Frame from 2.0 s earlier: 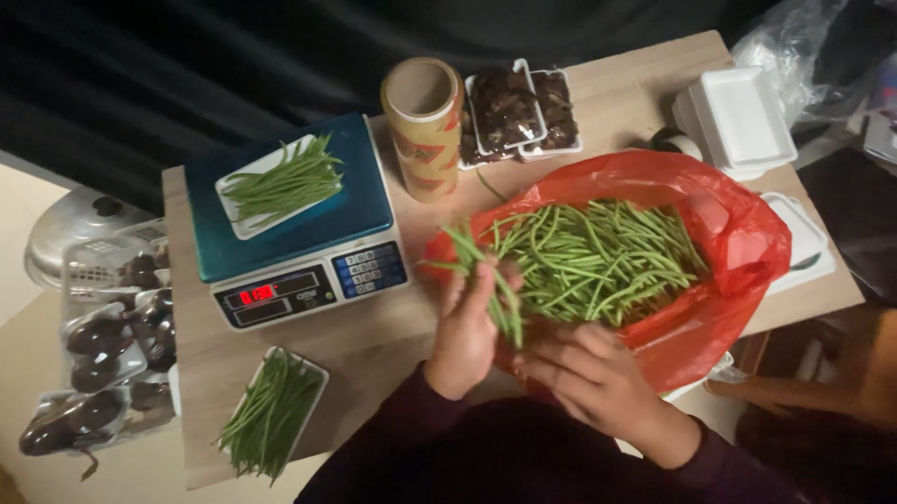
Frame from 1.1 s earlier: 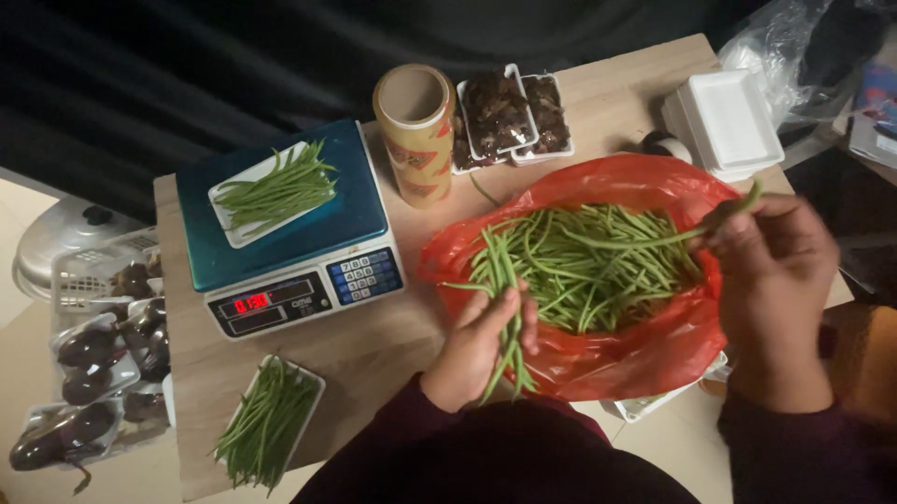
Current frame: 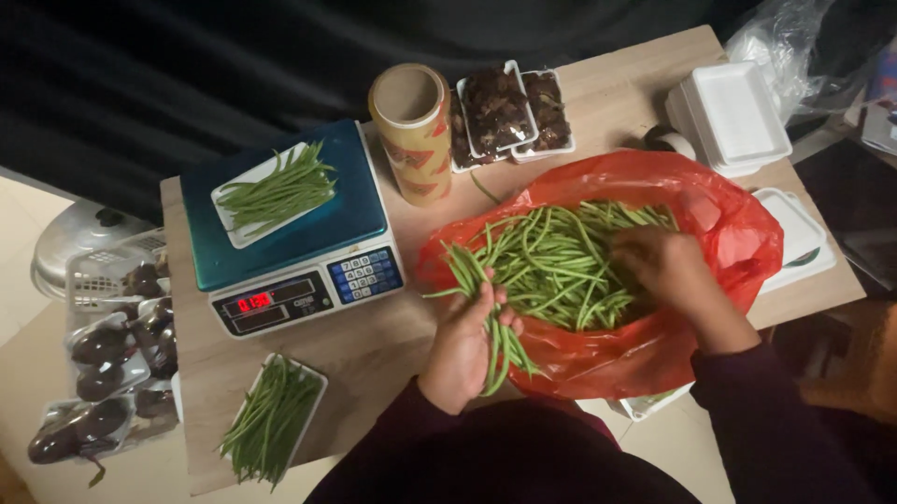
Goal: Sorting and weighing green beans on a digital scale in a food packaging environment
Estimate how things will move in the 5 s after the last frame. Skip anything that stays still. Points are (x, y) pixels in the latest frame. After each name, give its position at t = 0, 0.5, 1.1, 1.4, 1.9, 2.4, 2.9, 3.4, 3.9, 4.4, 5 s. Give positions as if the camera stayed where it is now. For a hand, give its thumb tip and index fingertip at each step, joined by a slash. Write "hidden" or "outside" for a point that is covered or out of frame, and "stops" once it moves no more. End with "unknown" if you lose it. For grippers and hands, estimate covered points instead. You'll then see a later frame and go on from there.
bunch of green beans: (488, 311) (486, 306) (501, 335) (499, 325) (523, 334) (517, 330) (454, 298) (299, 238) (271, 192) hidden hidden
left hand: (487, 286)/(489, 277) (489, 281)/(494, 274) (525, 320)/(530, 316) (514, 317)/(528, 305) (542, 318)/(551, 315) (537, 308)/(537, 305) (442, 272)/(455, 268) (299, 227)/(306, 209) (263, 299)/(252, 294) (279, 270)/(274, 260) (273, 211)/(274, 207)
right hand: (619, 258)/(616, 240) (704, 286)/(703, 276) (613, 261)/(607, 246) (651, 231)/(668, 234) (616, 307)/(608, 300) (575, 315)/(557, 318) (490, 319)/(481, 312) (338, 261)/(329, 247) (285, 184)/(286, 170) (288, 186)/(289, 169) (344, 179)/(349, 165)

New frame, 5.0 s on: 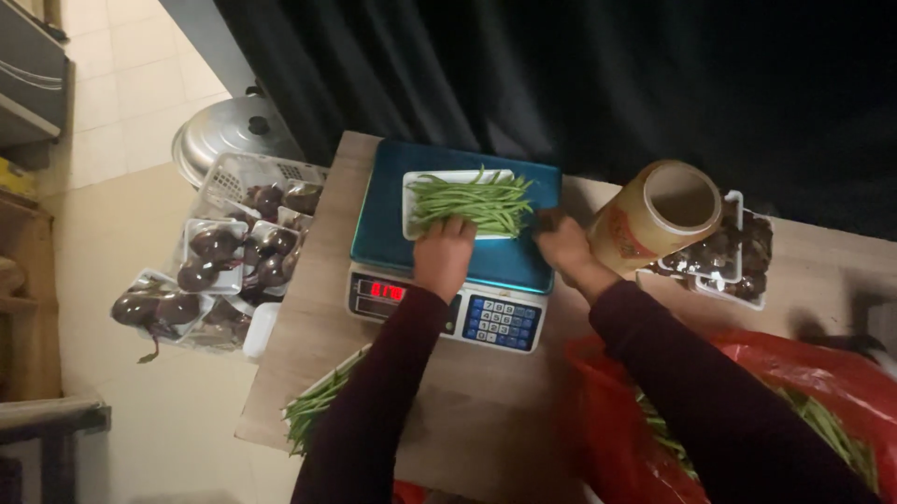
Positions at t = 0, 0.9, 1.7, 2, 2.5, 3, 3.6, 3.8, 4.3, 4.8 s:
left hand: (465, 233)/(468, 230) (518, 283)/(516, 268) (740, 447)/(765, 426) (742, 482)/(773, 457) (728, 429)/(751, 405) (764, 449)/(768, 442) (766, 494)/(770, 453) (737, 477)/(755, 455) (709, 459)/(720, 428) (734, 458)/(733, 441)
right hand: (533, 232)/(538, 218) outside (789, 433)/(797, 424) (795, 478)/(800, 437) outside/(744, 456) outside (818, 460)/(811, 454) (813, 453)/(809, 428) (829, 491)/(822, 475) (856, 468)/(853, 450)

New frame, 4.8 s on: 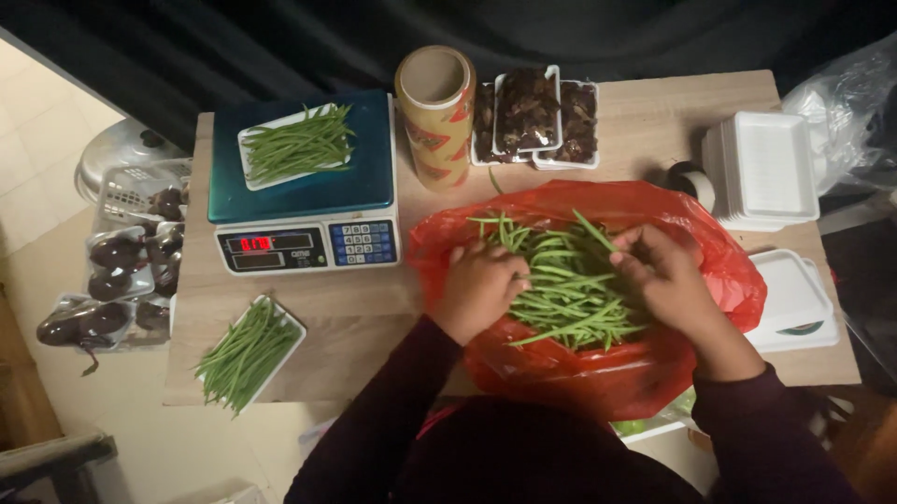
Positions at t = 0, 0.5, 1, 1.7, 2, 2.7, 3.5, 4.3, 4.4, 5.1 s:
bunch of green beans: hidden (531, 257) (492, 235) (497, 244) (523, 290) (464, 274) (548, 244) (461, 256) (461, 256) (443, 232)
left hand: (524, 283)/(525, 270) (533, 240)/(543, 229) (489, 229)/(505, 228) (499, 234)/(522, 239) (531, 265)/(555, 273) (472, 248)/(482, 249) (550, 235)/(567, 227) (461, 233)/(477, 229) (466, 236)/(481, 231) (445, 217)/(458, 202)
right hand: (616, 261)/(615, 247) (561, 276)/(565, 258) (615, 295)/(610, 285) (641, 276)/(639, 267) (622, 288)/(613, 280) (568, 280)/(565, 271) (579, 221)/(581, 201) (573, 289)/(575, 267) (551, 296)/(555, 278) (536, 294)/(534, 272)

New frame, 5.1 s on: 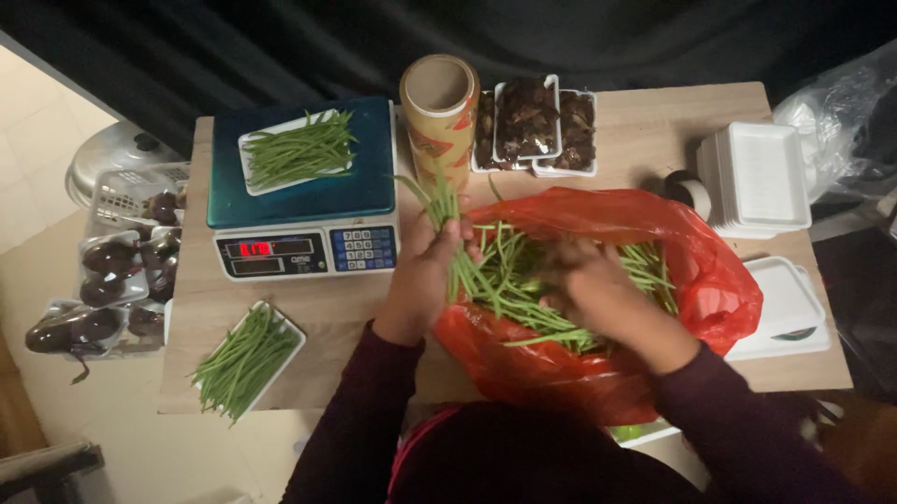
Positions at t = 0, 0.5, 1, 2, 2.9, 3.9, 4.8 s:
bunch of green beans: (451, 238) (499, 260) (527, 259) (430, 246) (326, 256) (295, 152) hidden
left hand: (454, 223)/(466, 208) (506, 243)/(522, 233) (542, 246)/(553, 229) (443, 224)/(443, 212) (313, 263)/(316, 237) (221, 142)/(209, 128) (277, 124)/(272, 105)
right hand: (542, 299)/(539, 278) (629, 202)/(626, 195) (559, 217)/(560, 224) (548, 359)/(519, 338) (355, 265)/(360, 255) (298, 136)/(291, 115) (308, 180)/(269, 124)

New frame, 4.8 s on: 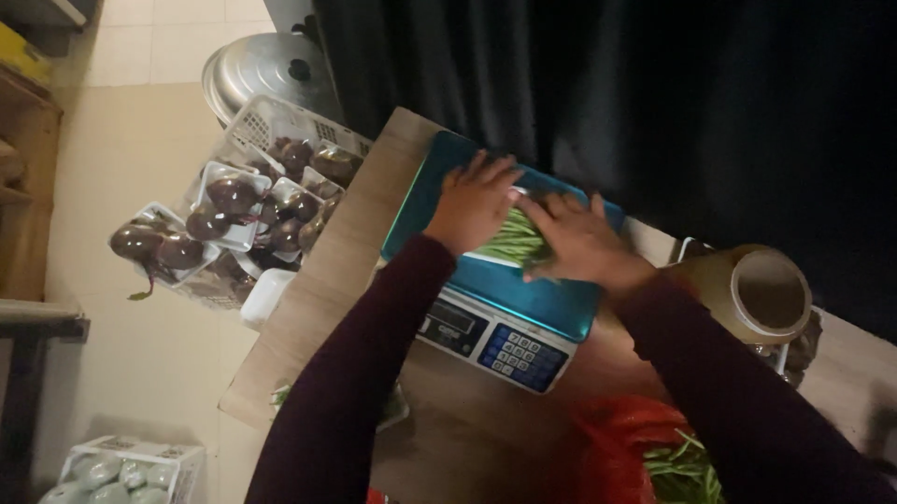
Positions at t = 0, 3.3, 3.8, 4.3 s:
white foam tray of green beans: (514, 231) (469, 454) (437, 424) (428, 407)
left hand: (514, 195)/(518, 172) outside/(473, 449) (444, 494)/(436, 412) (438, 474)/(425, 394)

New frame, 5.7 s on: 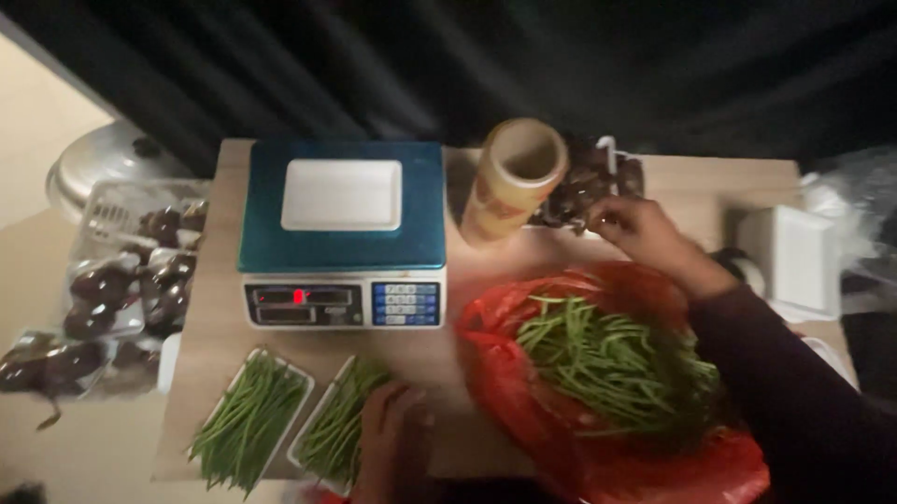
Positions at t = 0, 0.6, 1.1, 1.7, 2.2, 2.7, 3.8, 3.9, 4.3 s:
bunch of green beans: hidden (512, 347) (533, 376) (586, 370) (606, 408) (517, 384) (671, 444) (676, 446) (753, 492)
left hand: (408, 407)/(404, 387) (523, 325)/(534, 311) (541, 355)/(555, 347) (583, 382)/(586, 375) (619, 397)/(615, 372) (538, 378)/(551, 396) (697, 425)/(695, 411) (703, 425)/(699, 413) (778, 460)/(771, 474)
right hand: (590, 232)/(583, 232) (662, 327)/(659, 303) (584, 375)/(584, 359) (661, 368)/(647, 348) (686, 347)/(674, 343) (645, 417)/(642, 406) (737, 373)/(732, 370) (741, 382)/(740, 375) outside

